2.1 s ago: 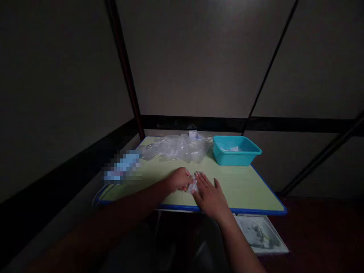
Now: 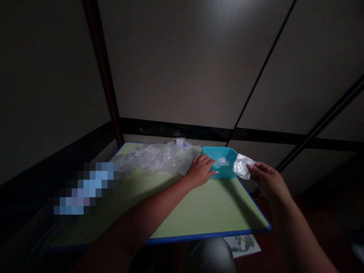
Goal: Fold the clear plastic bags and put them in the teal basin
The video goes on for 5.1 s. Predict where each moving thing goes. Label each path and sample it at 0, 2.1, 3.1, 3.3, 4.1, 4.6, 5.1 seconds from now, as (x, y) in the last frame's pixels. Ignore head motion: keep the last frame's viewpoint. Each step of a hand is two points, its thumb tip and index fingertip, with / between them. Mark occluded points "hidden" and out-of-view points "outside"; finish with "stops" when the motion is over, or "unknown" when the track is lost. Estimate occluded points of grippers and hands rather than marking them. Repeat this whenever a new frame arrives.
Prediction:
small folded clear plastic bag: (243, 166) (221, 163) stops
long clear plastic bag: hidden hidden (180, 162) (182, 162) (167, 185) (174, 177) (174, 187)
left hand: (217, 172)/(217, 163) (214, 177)/(217, 160) (164, 171)/(164, 165) (166, 169)/(166, 164) (166, 168)/(169, 166) (170, 183)/(167, 181) (167, 190)/(165, 188)
right hand: (247, 167)/(250, 165) (214, 149)/(216, 150) (185, 162)/(186, 165) (191, 158)/(191, 162) (166, 186)/(168, 191) (181, 165)/(182, 171) (190, 158)/(191, 150)

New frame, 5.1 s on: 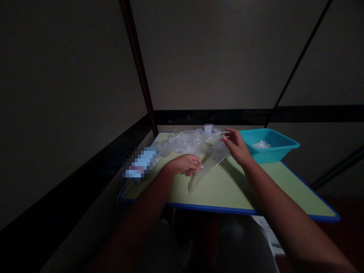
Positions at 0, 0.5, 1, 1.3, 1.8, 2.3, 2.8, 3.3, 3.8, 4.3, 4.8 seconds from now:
long clear plastic bag: (209, 165) (206, 188) (214, 186) (214, 188) (220, 187) (215, 187) (213, 188) (218, 190) (222, 187) stops
left hand: (203, 167)/(200, 166) (199, 183)/(199, 179) (213, 213)/(209, 184) (211, 215)/(209, 184) (236, 209)/(225, 177) (245, 196)/(231, 175) (202, 192)/(199, 173) (219, 200)/(221, 182) (219, 201)/(220, 196) (217, 202)/(221, 197) (216, 203)/(220, 197)
right hand: (223, 137)/(224, 130) (212, 182)/(207, 171) (204, 197)/(201, 176) (225, 196)/(224, 177) (232, 185)/(230, 170) (235, 187)/(230, 172) (231, 185)/(230, 170) (234, 184)/(232, 170) (238, 188)/(242, 180) (242, 185)/(249, 187) (240, 188)/(246, 185)

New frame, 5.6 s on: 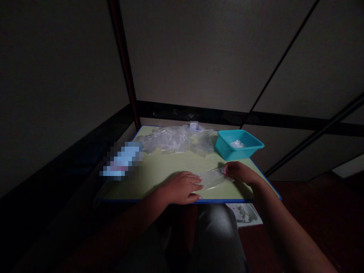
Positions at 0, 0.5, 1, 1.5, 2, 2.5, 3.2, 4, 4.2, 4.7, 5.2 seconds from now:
long clear plastic bag: (205, 180) (206, 176) (207, 174) (198, 178) (188, 184) (189, 183) (184, 184) (188, 184) (188, 182) (190, 177) (188, 179)
left hand: (200, 199)/(203, 189) (200, 199)/(204, 190) (200, 199)/(204, 188) (198, 184)/(195, 184) (177, 159)/(184, 165) (183, 177)/(181, 168) (175, 182)/(177, 175) (194, 205)/(188, 175) (195, 202)/(189, 175) (197, 189)/(194, 171) (191, 188)/(187, 171)
right hand: (224, 174)/(226, 173) (223, 167)/(221, 159) (206, 165)/(206, 155) (195, 169)/(193, 159) (183, 174)/(185, 166) (199, 194)/(196, 172) (200, 206)/(195, 183) (190, 191)/(192, 173) (190, 190)/(192, 172) (193, 185)/(192, 171) (192, 186)/(192, 170)

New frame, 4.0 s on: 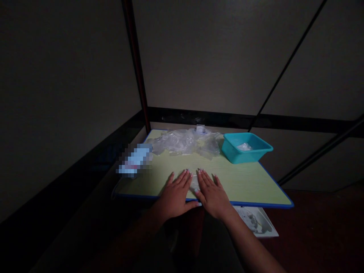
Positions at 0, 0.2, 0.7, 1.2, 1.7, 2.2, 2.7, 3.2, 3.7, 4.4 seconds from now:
left hand: (199, 204)/(194, 176) (200, 201)/(195, 176) (202, 189)/(200, 173) (196, 188)/(193, 172) (193, 185)/(193, 172) unknown

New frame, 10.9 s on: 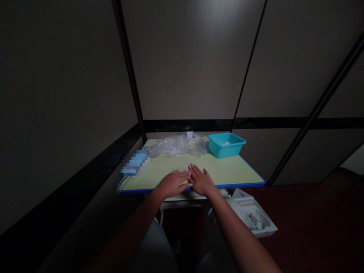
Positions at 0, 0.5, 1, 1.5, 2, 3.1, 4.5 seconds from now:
long clear plastic bag: (184, 173) (187, 173) (194, 173) (198, 174) (197, 174) (197, 173) (191, 171)
left hand: (190, 186)/(193, 176) (182, 191)/(185, 176) (195, 194)/(200, 180) (193, 191)/(196, 177) (193, 194)/(198, 179) (193, 194)/(199, 178) (194, 193)/(196, 181)

